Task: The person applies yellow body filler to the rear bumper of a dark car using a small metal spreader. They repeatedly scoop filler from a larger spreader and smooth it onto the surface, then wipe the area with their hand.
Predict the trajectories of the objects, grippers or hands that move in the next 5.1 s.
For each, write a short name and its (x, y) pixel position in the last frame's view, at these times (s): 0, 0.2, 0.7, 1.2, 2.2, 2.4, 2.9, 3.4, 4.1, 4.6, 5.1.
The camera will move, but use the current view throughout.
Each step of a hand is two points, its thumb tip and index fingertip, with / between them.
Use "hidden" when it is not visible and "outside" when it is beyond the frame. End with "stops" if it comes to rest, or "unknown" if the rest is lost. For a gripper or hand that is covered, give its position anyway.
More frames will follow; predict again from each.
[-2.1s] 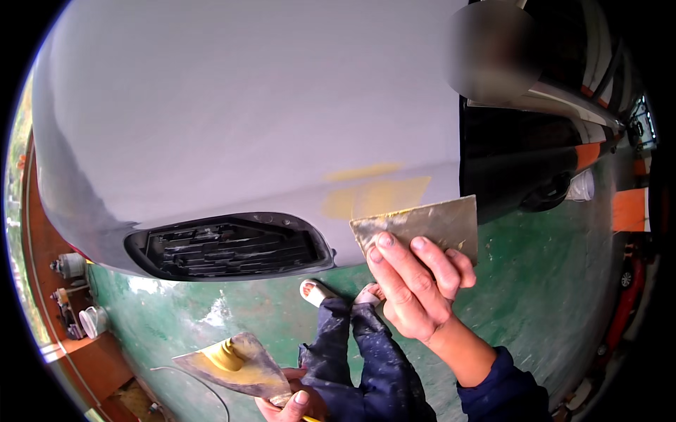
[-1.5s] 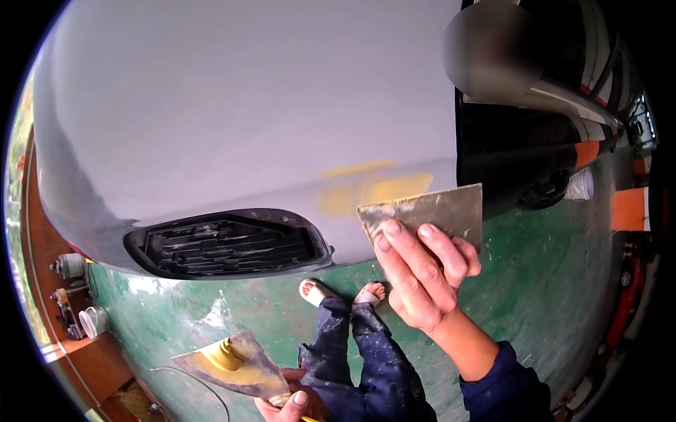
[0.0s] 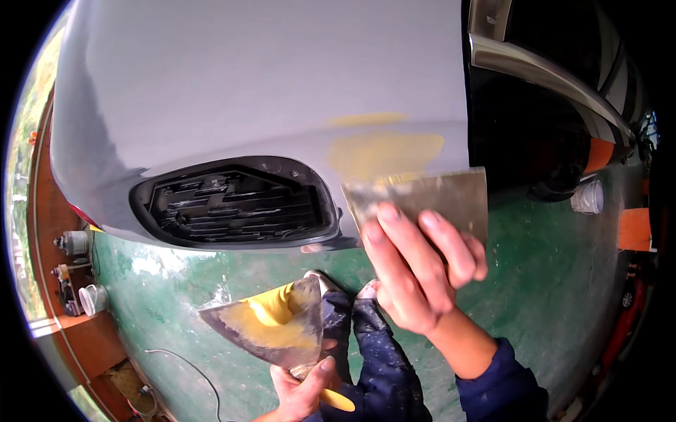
small rectangular metal spreader: (420, 209) (397, 183) (421, 306) (433, 290) (379, 326) (388, 314) (339, 332) (283, 318) (296, 298) (365, 261) (363, 251)
wide putty knife with yellow handle: (275, 325) (269, 335) (326, 344) (362, 327) (313, 317) (268, 316) (264, 339) (222, 320) (234, 301) (261, 272) (256, 274)
left hand: (330, 364)/(328, 346) (320, 377)/(323, 372) (337, 377)/(358, 376) (373, 364)/(381, 351) (340, 346)/(336, 336) (313, 342)/(307, 337) (313, 358)/(308, 349) (265, 343)/(265, 339) (278, 312)/(278, 307) (287, 299)/(284, 282) (281, 302)/(279, 286)
right hand: (386, 243)/(377, 232) (354, 214)/(348, 193) (447, 333)/(444, 303) (446, 316)/(445, 297) (365, 352)/(363, 354) (398, 330)/(400, 326) (370, 330)/(363, 301) (258, 257)/(246, 246) (316, 296)/(304, 274) (368, 264)/(364, 263) (366, 254)/(364, 250)

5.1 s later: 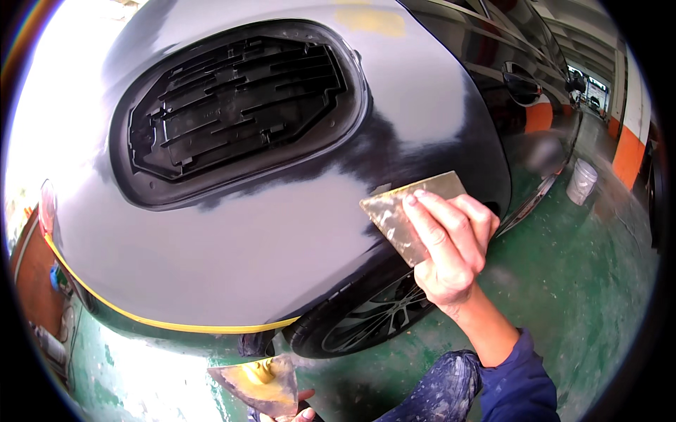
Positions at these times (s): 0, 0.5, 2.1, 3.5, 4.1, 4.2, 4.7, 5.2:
small rectangular metal spreader: (415, 214) (411, 208) (416, 207) (424, 258) (413, 245) (415, 249) (425, 235) (411, 241)
wide putty knife with yellow handle: (262, 384) (262, 381) (272, 391) (289, 401) (287, 398) stops
left hand: outside/(304, 403) (311, 420)/(305, 404) outside outside outside outside outside outside
right hand: (421, 228)/(415, 202) (417, 225)/(411, 195) (418, 218)/(415, 192) (422, 284)/(416, 264) (414, 270)/(402, 249) (416, 270)/(407, 250) (423, 256)/(418, 234) (422, 262)/(419, 237)

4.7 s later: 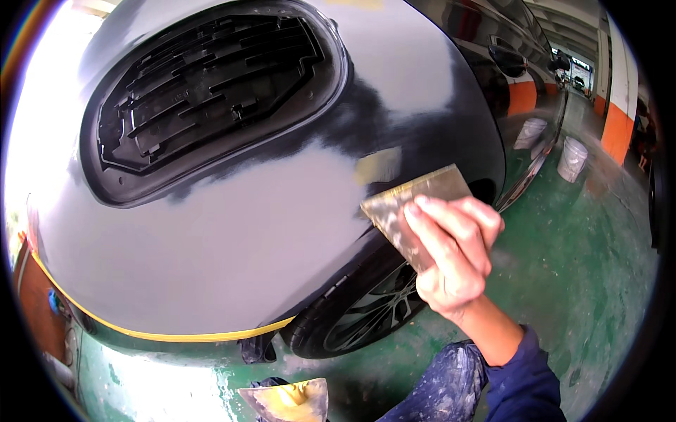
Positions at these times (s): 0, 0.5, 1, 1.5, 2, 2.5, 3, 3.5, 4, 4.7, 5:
small rectangular metal spreader: (420, 213) (406, 221) (443, 271) (409, 250) (392, 269) (375, 350) (332, 369) (319, 366) (354, 349) (378, 341) (367, 357)
wide putty knife with yellow handle: (288, 402) (287, 402) (292, 399) (294, 393) (302, 392) (268, 371) (233, 364) (250, 358) (263, 353) (306, 373) (291, 383)
left hand: outside outside outside outside outside (321, 412)/outside (298, 408)/outside outside (321, 413)/outside (382, 412)/outside outside
right hand: (421, 237)/(413, 214) (421, 243)/(414, 216) (466, 264)/(461, 259) (440, 242)/(441, 244) (418, 262)/(419, 262) (399, 348)/(384, 325) (452, 155)/(471, 116) (424, 159)/(445, 109) (473, 173)/(487, 144) (471, 202)/(481, 169) (471, 203)/(483, 175)

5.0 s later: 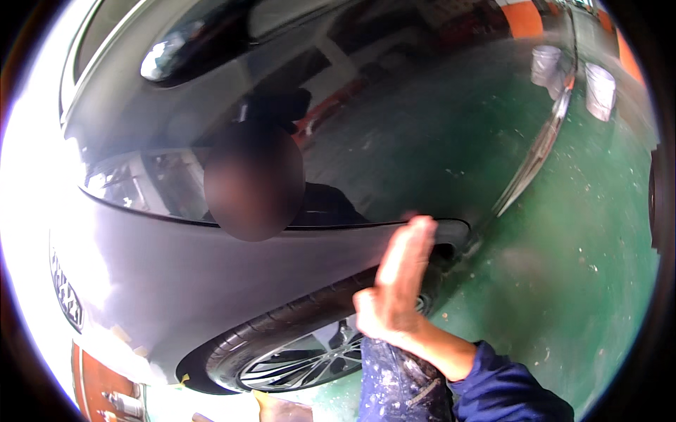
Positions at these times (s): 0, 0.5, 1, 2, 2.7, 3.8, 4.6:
small rectangular metal spreader: (283, 409) (282, 417) outside outside outside outside outside
wide putty knife with yellow handle: (201, 418) (191, 416) outside outside outside outside outside
right hand: (350, 295)/(389, 234) (373, 276)/(404, 227) (432, 361)/(432, 332) (263, 349)/(252, 309) (229, 377)/(206, 353) (185, 392)/(168, 367) (165, 385)/(143, 366)

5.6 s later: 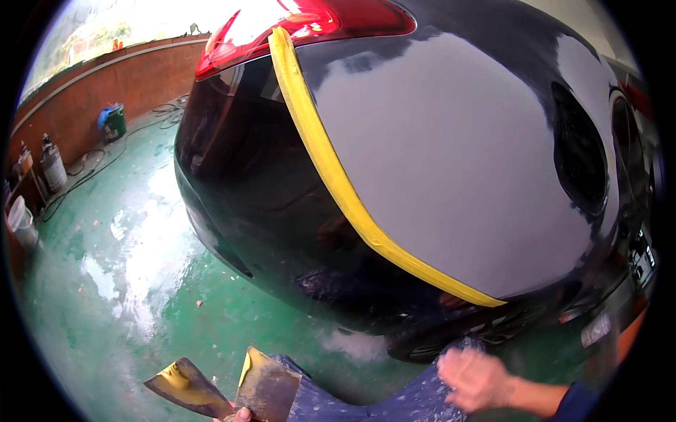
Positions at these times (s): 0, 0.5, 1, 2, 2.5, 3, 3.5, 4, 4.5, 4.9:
small rectangular metal spreader: (266, 386) (254, 386) (252, 392) (254, 400) (259, 392) (297, 398) (476, 352) (331, 370) (468, 191) (471, 131)
wide putty knife with yellow handle: (188, 387) (180, 390) (174, 396) (162, 407) (165, 399) (191, 410) (167, 406) (164, 266) (161, 271) (154, 262)
left hand: (243, 417)/outside (234, 420)/outside outside outside outside outside unknown
right hand: (450, 398)/(448, 369) (389, 282)/(373, 222) (346, 206)/(329, 132) (330, 147)/(317, 75) (432, 148)/(436, 70) (429, 247)/(428, 184) (450, 306)/(419, 261) outside/(353, 394) (426, 239)/(442, 168) (447, 143)/(435, 127)

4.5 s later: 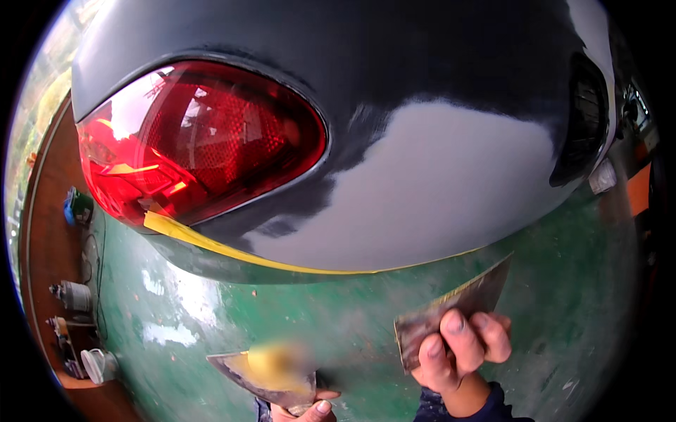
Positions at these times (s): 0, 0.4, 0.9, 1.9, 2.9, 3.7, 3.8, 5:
small rectangular metal spreader: (449, 314) (460, 225) (459, 226) (459, 222) (457, 219) (542, 284) (559, 273) (494, 138)
wide putty knife with yellow handle: (270, 375) (270, 382) (263, 386) (256, 391) (304, 394) (427, 383) (427, 367) (251, 405)
left hand: (331, 414)/(332, 400) outside/(332, 409) outside/(327, 416) outside/(324, 421) outside outside/(474, 410) outside/(475, 403) outside
right hand: (421, 352)/(427, 342) (435, 256)/(422, 239) (444, 258)/(427, 237) (446, 257)/(425, 230) (427, 254)/(415, 233) (562, 300)/(555, 278) (570, 306)/(567, 281) (477, 174)/(457, 134)

